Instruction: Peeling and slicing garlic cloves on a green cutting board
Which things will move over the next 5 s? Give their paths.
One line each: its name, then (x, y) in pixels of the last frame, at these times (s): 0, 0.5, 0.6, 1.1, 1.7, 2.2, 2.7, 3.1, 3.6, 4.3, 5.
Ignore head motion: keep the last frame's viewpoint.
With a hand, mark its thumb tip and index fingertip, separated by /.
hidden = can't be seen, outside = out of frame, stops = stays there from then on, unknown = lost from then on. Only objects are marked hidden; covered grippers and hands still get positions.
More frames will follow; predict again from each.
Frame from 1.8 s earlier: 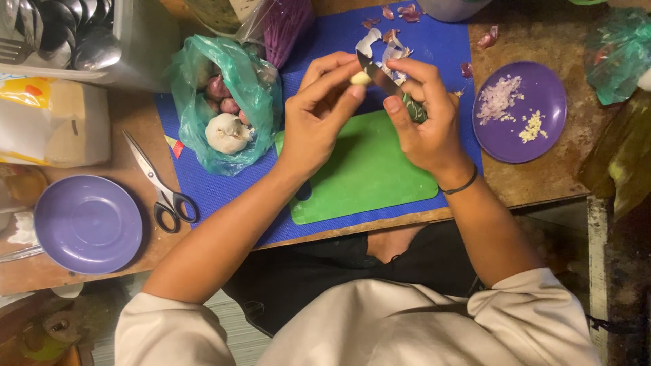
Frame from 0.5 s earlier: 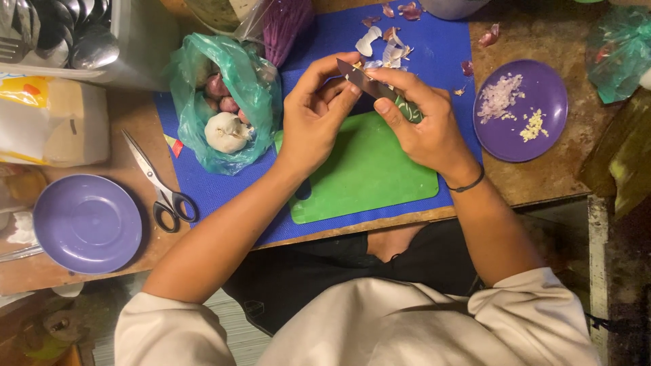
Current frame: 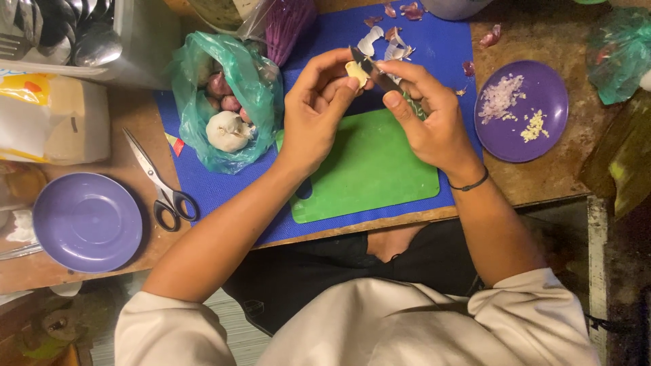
green-handled knife: (389, 83) (400, 66) (400, 64) (402, 66) (386, 104) (381, 107) (381, 98) (384, 94) stops
peeled garlic clove: (356, 72) (351, 70) (350, 68) (349, 66) (354, 68) (356, 68) (364, 76) (370, 76) (372, 77) (372, 80) (364, 90)
left hand: (355, 82)/(351, 56) (349, 78)/(347, 55) (350, 78)/(348, 56) (348, 77)/(345, 48) (350, 80)/(354, 51) (349, 80)/(358, 48) (358, 87)/(368, 62) (365, 91)/(365, 71) (364, 91)/(367, 71) (364, 92)/(368, 74) (372, 100)/(371, 84)
right hand: (387, 96)/(380, 67) (401, 81)/(395, 49) (402, 80)/(396, 48) (402, 76)/(408, 48) (381, 112)/(387, 76) (378, 114)/(388, 75) (378, 108)/(385, 68) (381, 102)/(380, 70) (384, 103)/(380, 72) (385, 105)/(380, 75) (386, 103)/(386, 82)

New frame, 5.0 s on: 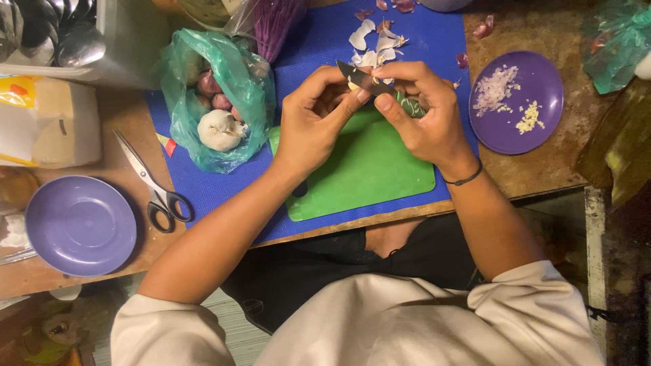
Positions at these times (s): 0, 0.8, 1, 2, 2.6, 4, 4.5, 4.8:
green-handled knife: (380, 88) (385, 65) (386, 62) (401, 79) (418, 95) (421, 75) (409, 61) (411, 65)
peeled garlic clove: (356, 85) (348, 75) (344, 72) (357, 78) (372, 84) (387, 133) (383, 139) (373, 137)
left hand: (364, 95)/(363, 79) (352, 82)/(353, 66) (347, 78)/(347, 63) (348, 82)/(354, 71) (363, 90)/(370, 74) (389, 138)/(393, 127) (381, 150)/(393, 130) (371, 146)/(375, 130)
right hand: (378, 98)/(378, 77) (385, 78)/(386, 57) (388, 70)/(400, 42) (391, 82)/(398, 61) (383, 87)/(382, 71) (412, 68)/(405, 65) (413, 76)/(409, 71) (409, 74)/(409, 66)

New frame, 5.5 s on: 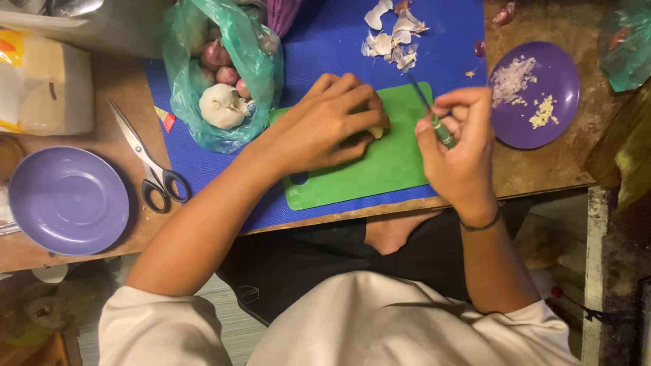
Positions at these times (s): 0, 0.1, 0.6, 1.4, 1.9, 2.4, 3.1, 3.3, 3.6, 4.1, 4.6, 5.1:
green-handled knife: (429, 110) (423, 106) (420, 101) (428, 99) (427, 97) (427, 97) (429, 92) (429, 93) (428, 93) (429, 93) (431, 93) (432, 106)
peeled garlic clove: (376, 131) (377, 134) (376, 131) (375, 134) (379, 132) (380, 128) (389, 123) (388, 126) (385, 129) (379, 128) stops
left hand: (367, 135)/(378, 128) (374, 141)/(380, 131) (371, 103)/(382, 89) (380, 146)/(372, 130) (378, 140)/(372, 123) (382, 145)/(375, 121) (380, 131)/(385, 118) (381, 132)/(383, 120) (377, 134)/(381, 129) (378, 135)/(375, 129) (388, 143)/(376, 125) (370, 137)/(384, 122)
right hand: (425, 116)/(443, 104) (423, 126)/(439, 114) (423, 121)/(437, 106) (430, 115)/(447, 93) (429, 113)/(443, 91) (429, 114)/(442, 90) (432, 112)/(443, 88) (432, 113)/(443, 87) (431, 113)/(442, 89) (432, 112)/(442, 88) (432, 112)/(445, 89) (437, 126)/(444, 123)

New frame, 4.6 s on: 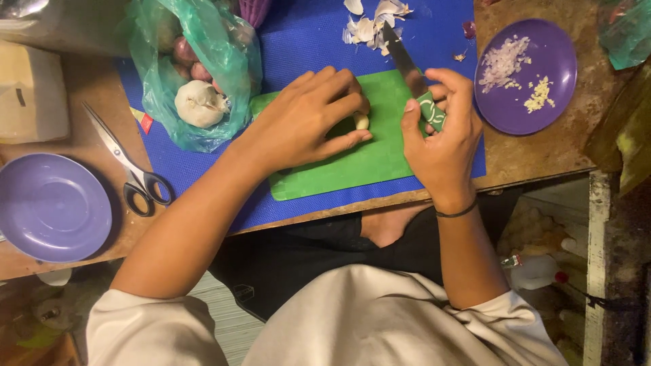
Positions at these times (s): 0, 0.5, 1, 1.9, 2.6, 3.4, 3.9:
green-handled knife: (415, 81) (417, 95) (399, 103) (399, 105) (399, 102) (400, 123) (396, 123)
peeled garlic clove: (362, 121) (361, 125) (361, 122) (365, 122) (361, 123) (369, 137) (368, 142)
left hand: (372, 136)/(358, 117) (353, 131)/(367, 114) (364, 126)/(361, 111) (362, 130)/(371, 123) (352, 133)/(361, 125) (370, 145)/(376, 126) (371, 146)/(367, 133)
right hand: (417, 102)/(430, 76) (423, 116)/(431, 113) (406, 123)/(412, 113) (405, 122)/(411, 113) (406, 121)/(412, 112) (409, 138)/(414, 130) (406, 143)/(407, 133)

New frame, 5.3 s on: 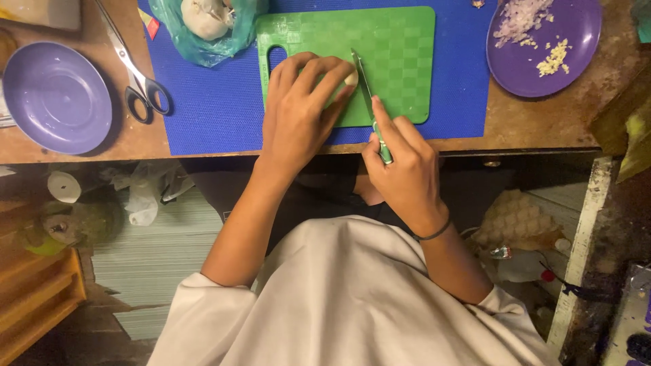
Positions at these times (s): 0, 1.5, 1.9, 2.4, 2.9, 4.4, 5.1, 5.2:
left hand: (349, 81)/(349, 68) (353, 79)/(355, 70) (354, 76)/(355, 69) (353, 77)/(354, 69) (356, 81)/(350, 74) (338, 91)/(335, 82) (349, 93)/(344, 68) (349, 92)/(343, 66)
right hand: (381, 133)/(375, 98) (387, 134)/(380, 100) (383, 135)/(375, 100) (386, 133)/(379, 99) (384, 139)/(378, 106) (373, 141)/(366, 108) stops

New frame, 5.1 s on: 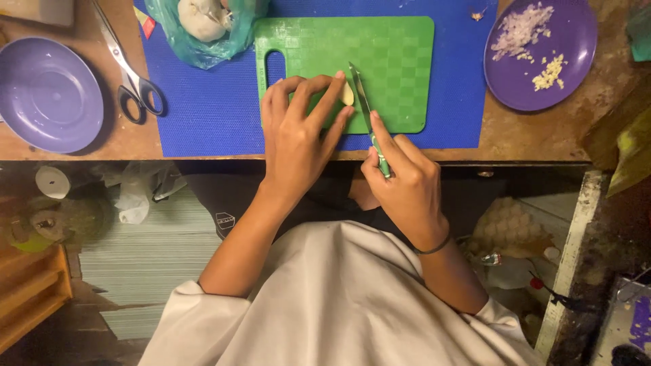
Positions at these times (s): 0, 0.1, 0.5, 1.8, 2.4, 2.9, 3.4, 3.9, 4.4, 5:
green-handled knife: (369, 119) (368, 121) (376, 119) (358, 119) (359, 117) (358, 115) (359, 111) (356, 105) (367, 123) (387, 115)
peeled garlic clove: (347, 94) (344, 95) (344, 93) (346, 92) (345, 92) (345, 92) (346, 91) (344, 93) (344, 94) (360, 96)
left hand: (347, 101)/(343, 76) (348, 100)/(342, 74) (348, 101)/(343, 81) (342, 99)/(344, 94) (339, 96)/(341, 96) (340, 97)/(342, 95) (341, 97)/(343, 93) (340, 97)/(344, 92) (344, 98)/(341, 94) (353, 101)/(356, 85)
right hand: (377, 148)/(369, 115) (376, 150)/(368, 116) (382, 147)/(376, 114) (371, 152)/(356, 122) (378, 151)/(359, 121) (376, 147)/(358, 116) (377, 143)/(358, 114) (375, 140)/(356, 108) (383, 152)/(365, 122) (398, 142)/(387, 110)

